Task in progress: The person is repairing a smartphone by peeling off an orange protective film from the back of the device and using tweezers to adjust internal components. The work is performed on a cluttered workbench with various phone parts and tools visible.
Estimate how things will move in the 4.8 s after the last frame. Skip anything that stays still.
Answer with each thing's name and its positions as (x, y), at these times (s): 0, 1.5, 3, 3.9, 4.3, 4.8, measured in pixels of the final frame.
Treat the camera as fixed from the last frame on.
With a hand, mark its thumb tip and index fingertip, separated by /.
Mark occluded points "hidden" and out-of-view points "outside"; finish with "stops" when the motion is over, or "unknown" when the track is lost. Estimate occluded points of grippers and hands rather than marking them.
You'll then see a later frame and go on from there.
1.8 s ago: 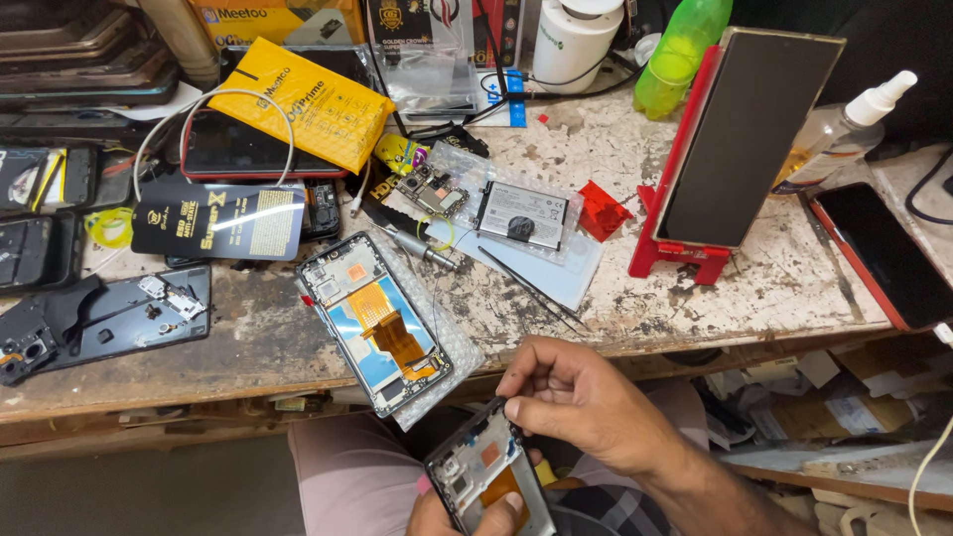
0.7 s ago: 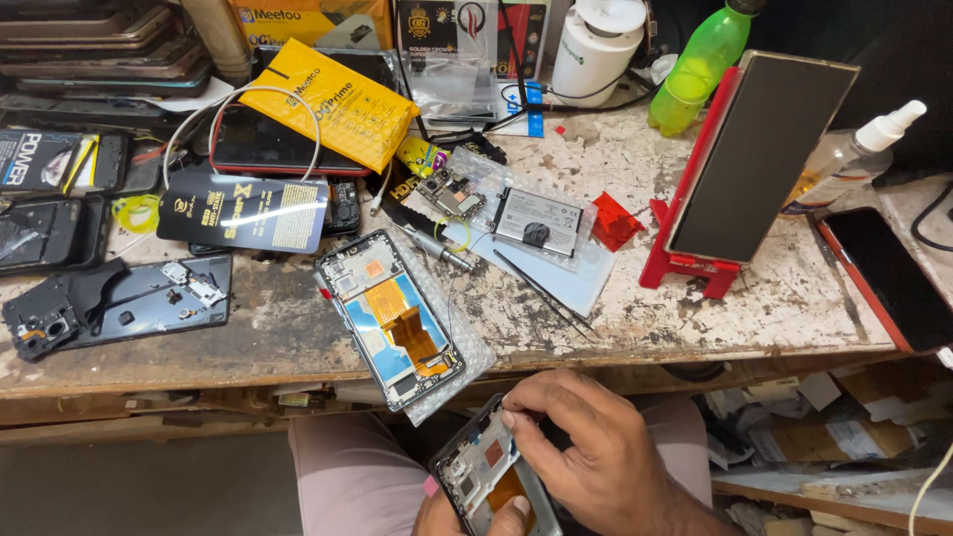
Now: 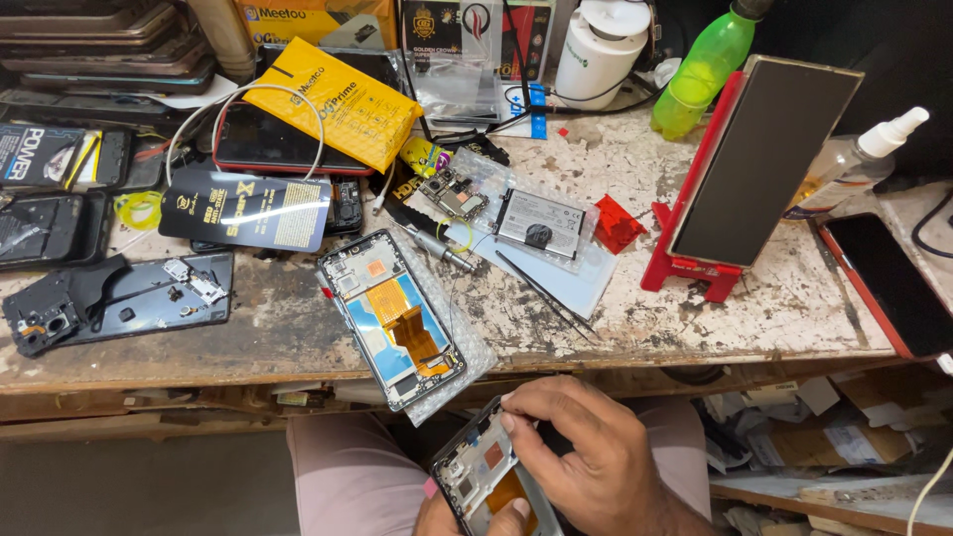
left hand: (514, 507)/(496, 449) (513, 504)/(501, 437) (519, 501)/(515, 440) (518, 503)/(516, 438) (519, 510)/(521, 438) (523, 515)/(527, 441)
right hand: (511, 423)/(516, 402) (513, 410)/(535, 386) (529, 412)/(528, 387) (527, 418)/(527, 400) (548, 413)/(551, 409) (558, 421)/(564, 418)

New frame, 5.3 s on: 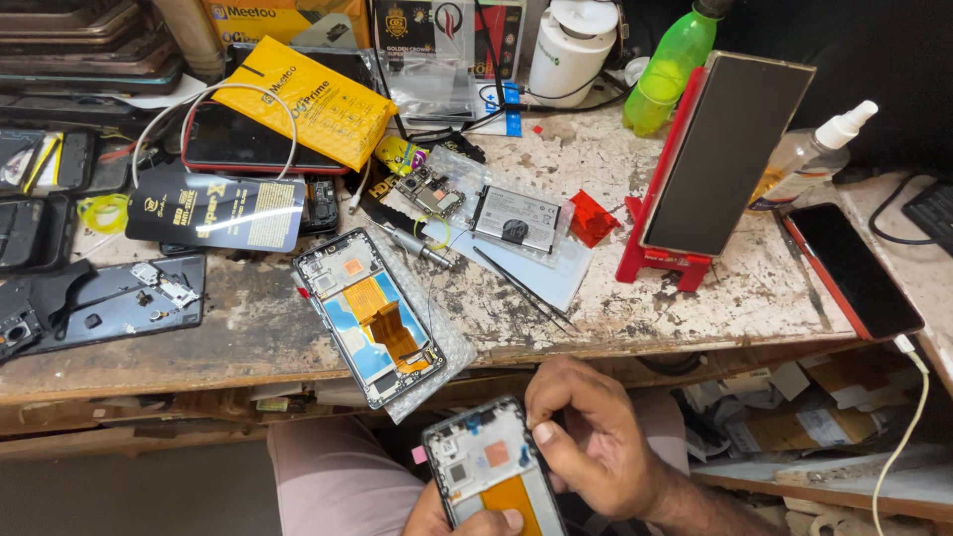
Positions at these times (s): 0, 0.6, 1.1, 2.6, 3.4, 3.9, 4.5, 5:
silver phone frame with orange film and pink tab: (499, 490) (490, 479) (490, 470) (526, 525) (521, 529) (498, 502) (494, 491) (497, 491)
left hand: (505, 516)/(526, 438) (493, 509)/(512, 440) (494, 498)/(511, 429) outside/(527, 475) outside/(518, 468) (505, 529)/(509, 449) (498, 509)/(510, 441) (499, 502)/(502, 421)
right hand: (541, 430)/(544, 427) (572, 367)/(568, 363) (573, 348)/(559, 339) (548, 450)/(543, 434) (539, 454)/(533, 437) (521, 438)/(517, 411) (555, 414)/(542, 402) (568, 482)/(564, 459)

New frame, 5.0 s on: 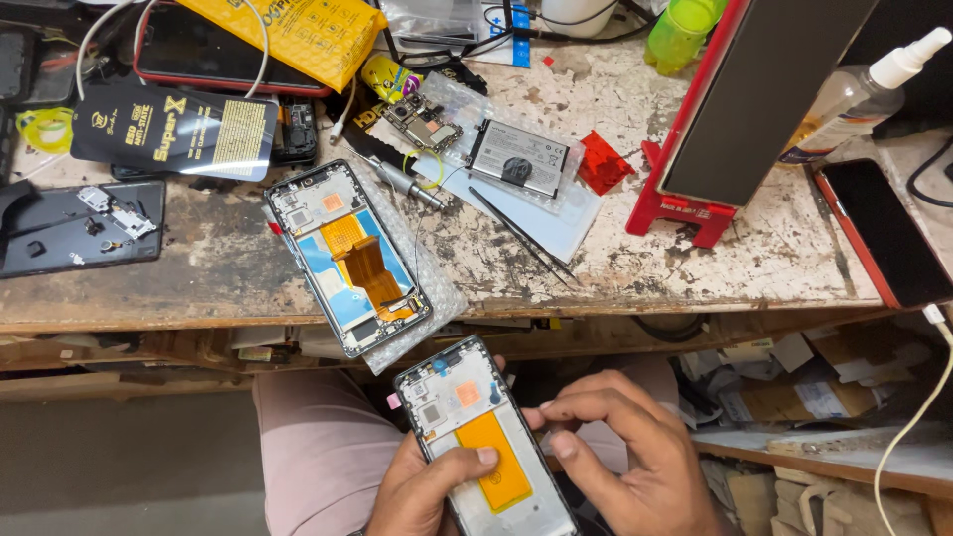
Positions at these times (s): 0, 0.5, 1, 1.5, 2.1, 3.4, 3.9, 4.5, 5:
silver phone frame with orange film and pink tab: (482, 444) (478, 453) (475, 473) (474, 477) (489, 497) (486, 504) stops
black tweezers: (523, 237) (523, 237) (532, 244) (596, 273) (628, 489) (592, 503) stops
left hand: (484, 455)/(491, 372) (469, 448)/(468, 385) (453, 435)/(450, 397) (456, 444)/(461, 405) (482, 469)/(490, 437) (485, 475)/(486, 438) stops
right hand: (560, 437)/(557, 414) (548, 473)/(541, 429) (529, 271)/(561, 261) (619, 315)/(598, 279) (568, 475)/(587, 463) (526, 475)/(546, 473) (522, 470)/(541, 464) (522, 472)/(543, 470) (516, 472)/(537, 464)

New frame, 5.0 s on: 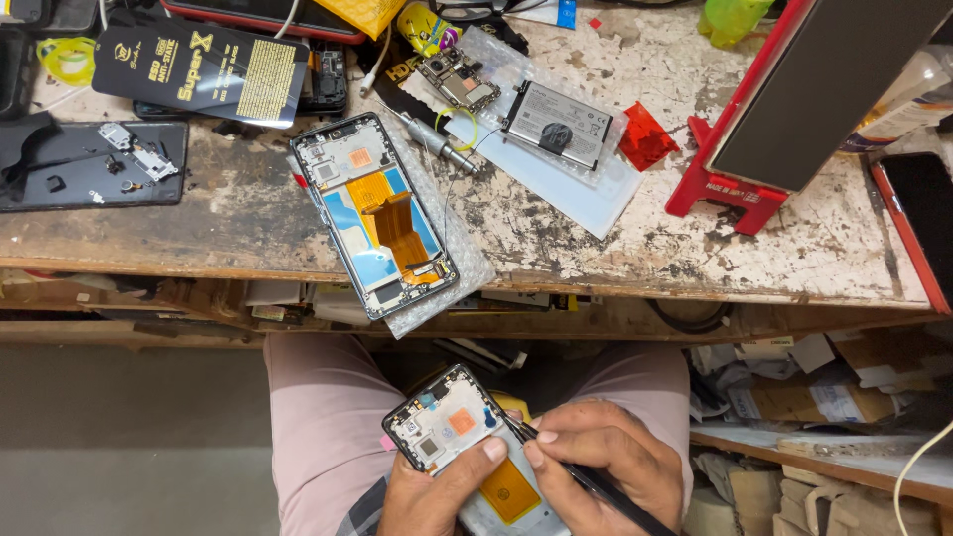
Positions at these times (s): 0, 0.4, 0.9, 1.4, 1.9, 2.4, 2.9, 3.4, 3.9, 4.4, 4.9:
black tweezers: (599, 484) (598, 483) (599, 486) (595, 482) (600, 483) (583, 496) (576, 495) (582, 492) (607, 483) (591, 490) (599, 495)
right hand: (529, 448)/(552, 441) (527, 449)/(551, 439) (531, 447)/(553, 446) (528, 449)/(549, 442) (529, 450)/(552, 440) (525, 456)/(555, 451) (517, 452)/(543, 443) (516, 449)/(545, 437) (541, 448)/(568, 439) (538, 451)/(564, 440) (555, 455)/(567, 447)

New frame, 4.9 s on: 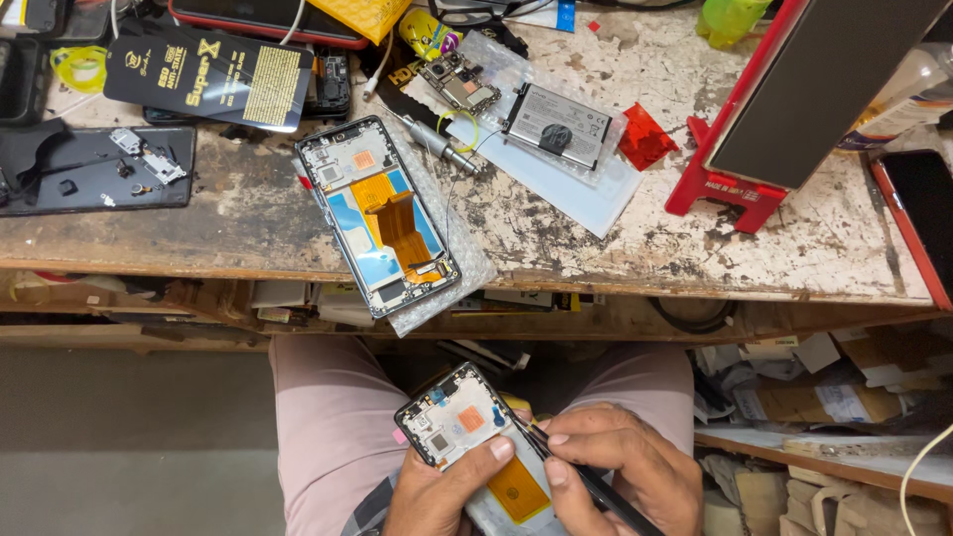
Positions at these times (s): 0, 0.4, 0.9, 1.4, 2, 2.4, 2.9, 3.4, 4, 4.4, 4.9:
black tweezers: (599, 488) (596, 486) (597, 485) (596, 484) (604, 483) (602, 479) (613, 479) (612, 476) (619, 475) (618, 482) (601, 480)

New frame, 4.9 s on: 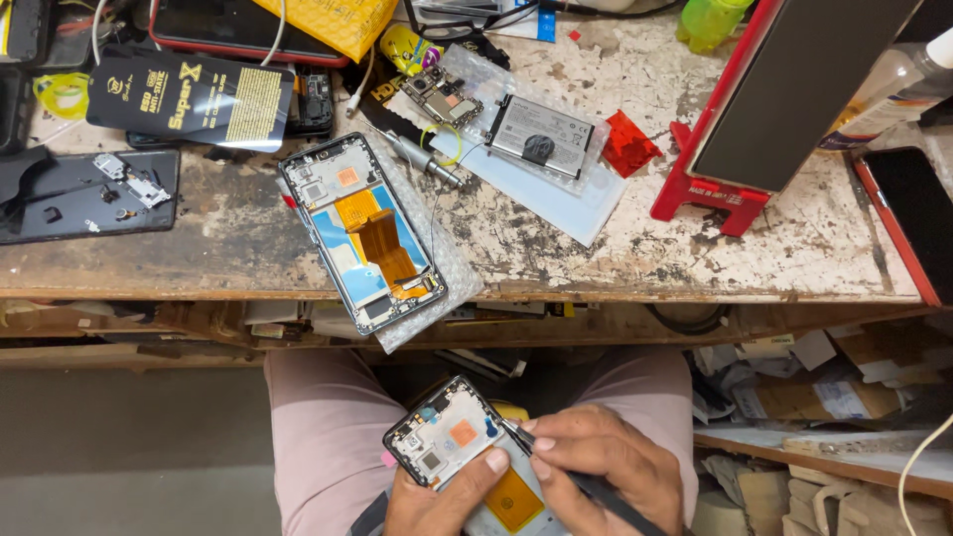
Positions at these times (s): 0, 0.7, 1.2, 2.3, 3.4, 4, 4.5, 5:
silver phone frame with orange film and pink tab: (497, 488) (500, 491) (500, 494) (511, 490) (496, 493) (496, 498) (489, 473) (475, 477)
black tweezers: (593, 488) (601, 447) (595, 438) (622, 409) (627, 502) (622, 505) (654, 479) (626, 525)
left hand: (493, 463)/(496, 424) (495, 464)/(495, 429) (498, 467)/(507, 433) (512, 461)/(518, 412) (496, 464)/(506, 426) (494, 467)/(504, 429) (478, 437)/(478, 401) (466, 444)/(461, 404)
right hand: (541, 459)/(550, 444) (555, 442)/(562, 431) (564, 441)/(570, 432) (599, 409)/(593, 393) (567, 474)/(573, 456) (562, 475)/(568, 463) (596, 460)/(587, 438) (581, 493)/(585, 485)

